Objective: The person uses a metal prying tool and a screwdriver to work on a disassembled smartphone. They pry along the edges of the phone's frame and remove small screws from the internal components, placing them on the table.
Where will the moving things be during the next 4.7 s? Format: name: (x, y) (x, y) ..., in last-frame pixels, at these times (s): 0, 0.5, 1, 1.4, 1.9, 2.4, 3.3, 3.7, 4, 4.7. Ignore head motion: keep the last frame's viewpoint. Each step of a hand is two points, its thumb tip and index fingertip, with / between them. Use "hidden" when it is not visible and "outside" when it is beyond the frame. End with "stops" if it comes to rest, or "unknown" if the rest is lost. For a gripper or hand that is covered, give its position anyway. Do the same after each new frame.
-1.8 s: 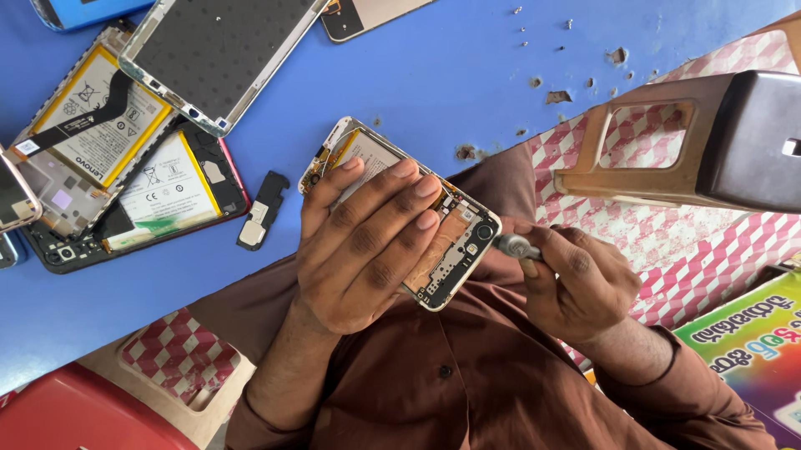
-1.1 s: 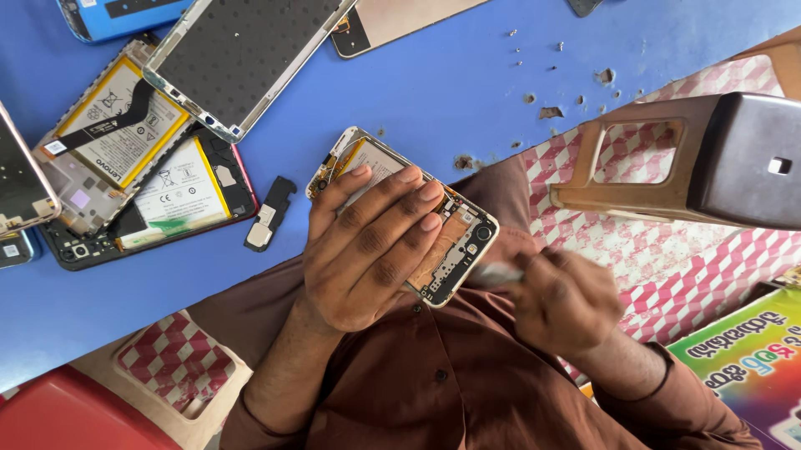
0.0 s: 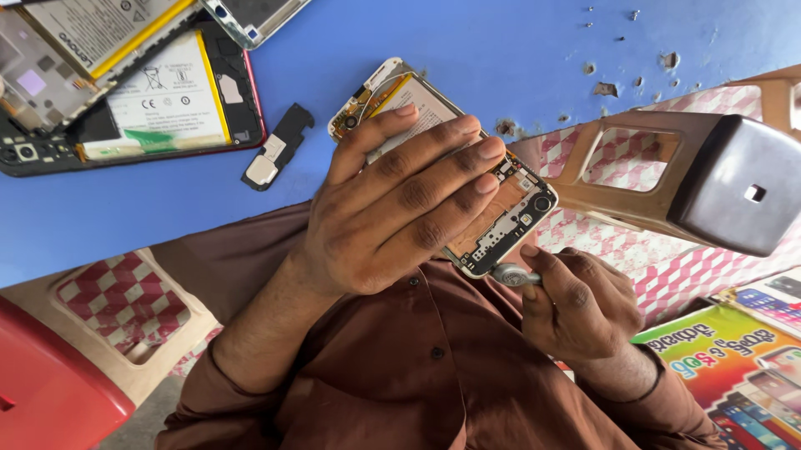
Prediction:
opened white Oppo phone with exposed battery: (443, 165) (441, 165) (453, 149) (480, 135) (494, 121) (499, 119) (506, 128) (512, 125) (503, 120) (502, 120)
gray and white toothbrush: (531, 279) (536, 280) (562, 236) (577, 225) (562, 235) (554, 228) (529, 210) (516, 241) (524, 211) (522, 225)
left hand: (475, 207)/(491, 183) (470, 207)/(491, 185) (500, 197)/(519, 158) (546, 172)/(547, 152) (564, 154)/(560, 143) (568, 155)/(563, 142) (558, 167)/(572, 144) (554, 174)/(571, 149) (551, 171)/(566, 146) (549, 170)/(561, 161)
right hand: (527, 272)/(537, 243) (532, 278)/(542, 247) (546, 247)/(560, 225) (568, 230)/(580, 212) (560, 230)/(573, 210) (560, 219)/(569, 204) (530, 199)/(533, 189) (531, 224)/(527, 209) (534, 211)/(534, 204) (537, 209)/(538, 199)

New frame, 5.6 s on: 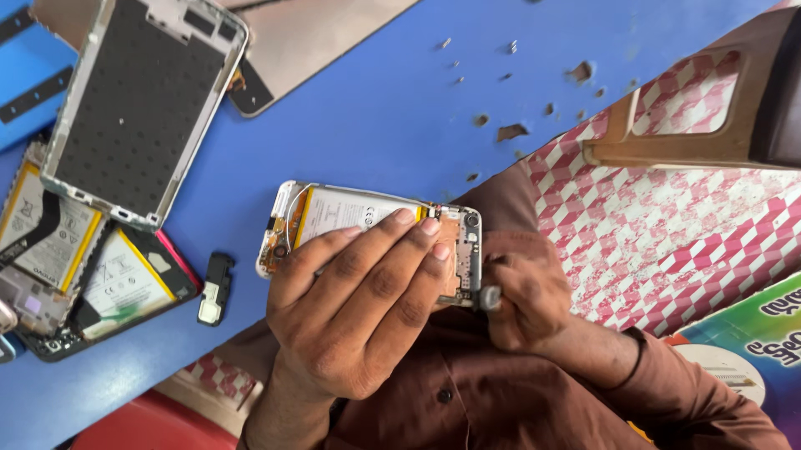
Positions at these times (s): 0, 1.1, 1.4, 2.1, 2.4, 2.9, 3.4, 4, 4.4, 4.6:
opened white Oppo phone with exposed battery: (370, 240) (352, 254) (347, 258) (349, 236) (361, 242) (372, 264) (374, 255) (366, 260) (369, 273) (369, 281)
gray and white toothbrush: (492, 297) (518, 238) (485, 286) (511, 245) (517, 219) (505, 243) (507, 249) (507, 248) (501, 262) (504, 246)
left hand: (435, 266)/(441, 249) (419, 262)/(428, 246) (415, 262)/(412, 248) (397, 263)/(399, 244) (384, 281)/(409, 249) (390, 293)/(407, 256) (379, 295)/(406, 249) (372, 297)/(399, 257) (368, 300)/(397, 266) (362, 302)/(399, 274)
right hand: (494, 260)/(489, 247) (514, 228)/(518, 213) (497, 281)/(500, 256) (504, 247)/(513, 223) (511, 231)/(518, 213) (505, 245)/(515, 221) (487, 257)/(496, 234) (515, 244)/(518, 236) (504, 265)/(511, 234) (501, 255)/(505, 226)

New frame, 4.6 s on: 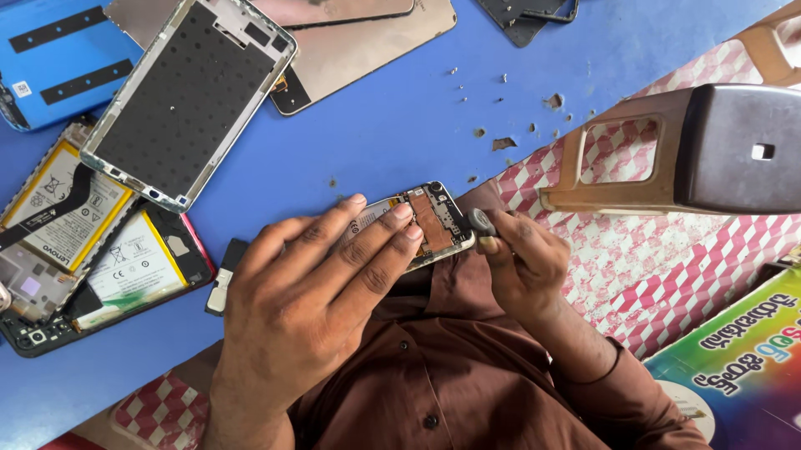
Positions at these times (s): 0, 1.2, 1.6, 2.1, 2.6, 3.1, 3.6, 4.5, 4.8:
opened white Oppo phone with exposed battery: (382, 238) (363, 264) (344, 240) (342, 225) (343, 228) (341, 239) (364, 275) stops
gray and white toothbrush: (489, 230) (537, 235) (505, 245) (472, 256) (542, 166) (591, 206) (557, 255) (536, 272) (533, 300)
left hand: (374, 258)/(409, 230) (376, 280)/(380, 259) (362, 255)/(375, 233) (363, 254)/(375, 241) (379, 256)/(353, 230) (379, 279)/(340, 224) (384, 319)/(335, 262) (388, 307)/(351, 276) (376, 287)/(356, 287)
right hand: (487, 237)/(489, 213) (522, 242)/(513, 222) (446, 241)/(443, 227) (474, 243)/(465, 244) (488, 165)/(511, 166) (573, 198)/(554, 213) (485, 265)/(480, 254) (469, 294)/(453, 272) (447, 309)/(452, 314)

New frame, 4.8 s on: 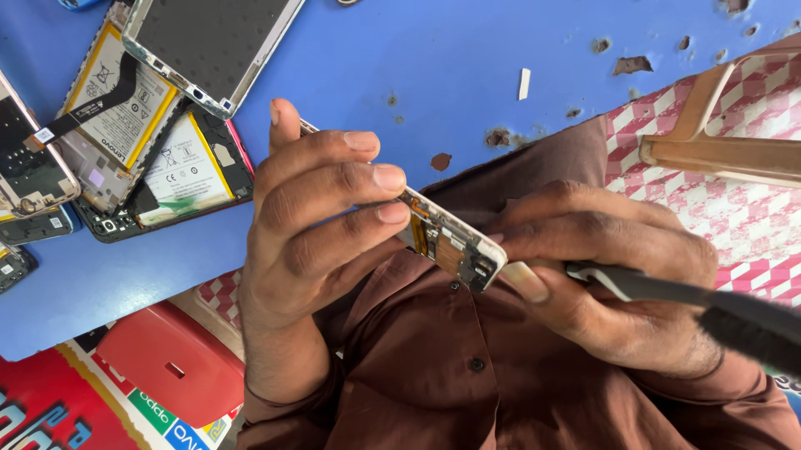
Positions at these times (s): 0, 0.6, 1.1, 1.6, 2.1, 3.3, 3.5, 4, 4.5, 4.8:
opened white Oppo phone with exposed battery: (407, 210) (395, 207) (396, 175) (392, 159) (381, 139) (375, 136) stops
gray and white toothbrush: (632, 285) (628, 301) (676, 166) (777, 123) (725, 157) (468, 196) (414, 228) (399, 167) (353, 231) (339, 213)
left hand: (424, 225)/(401, 222) (419, 206)/(411, 233) (423, 200)/(419, 162) (426, 210)/(403, 123) (428, 235)/(346, 107) (347, 203)/(250, 134) (338, 203)/(248, 133) (347, 218)/(243, 140) (346, 225)/(222, 138) (343, 222)/(222, 138)
right hand: (507, 269)/(515, 279) (502, 268)/(503, 281) (603, 123)/(594, 109) (680, 60)/(674, 44) (657, 170)/(710, 81) (475, 225)/(456, 184) (449, 253)/(416, 211) (420, 225)/(378, 176) (387, 264)/(336, 219) (376, 250)/(326, 208)

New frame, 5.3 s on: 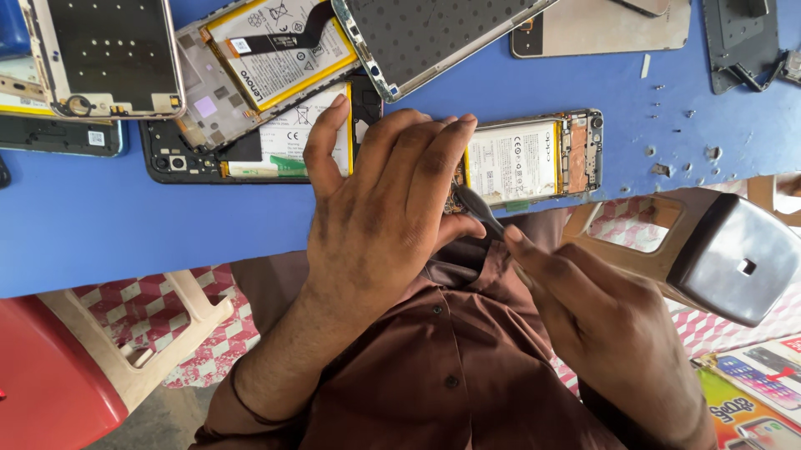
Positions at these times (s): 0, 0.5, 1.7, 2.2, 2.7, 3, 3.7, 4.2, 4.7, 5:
gray and white toothbrush: (511, 241) (532, 227) (593, 217) (624, 207) (593, 218) (603, 191) (588, 183) (602, 179) (656, 193) (622, 252)
left hand: (479, 231)/(463, 121) (489, 235)/(468, 125) (497, 218)/(473, 132) (497, 215)/(469, 132) (497, 212)/(477, 127) (492, 218)/(476, 134) (488, 215)/(471, 134) (486, 214)/(474, 129) (496, 211)/(480, 130) (498, 218)/(480, 138)
right hand: (536, 278)/(516, 235) (554, 249)/(542, 208) (584, 262)/(586, 222) (611, 249)/(619, 205) (594, 250)/(603, 208) (601, 237)/(611, 191) (588, 227)/(594, 183) (611, 220)/(614, 182) (648, 235)/(664, 196) (624, 265)/(630, 230)

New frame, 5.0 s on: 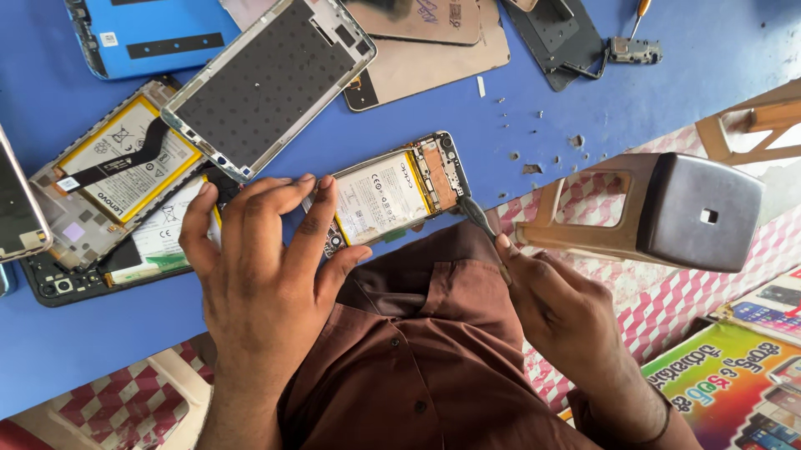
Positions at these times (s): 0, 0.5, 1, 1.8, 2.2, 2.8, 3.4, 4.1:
gray and white toothbrush: (502, 249) (498, 234) (491, 195) (479, 190) (481, 188) (494, 195) (495, 196) (486, 196)
right hand: (510, 260)/(499, 228) (511, 259)/(499, 222) (506, 231)/(494, 192) (492, 226)/(478, 185) (484, 226)/(474, 184) (503, 221)/(495, 181) (504, 225)/(495, 189) (504, 228)/(492, 189)

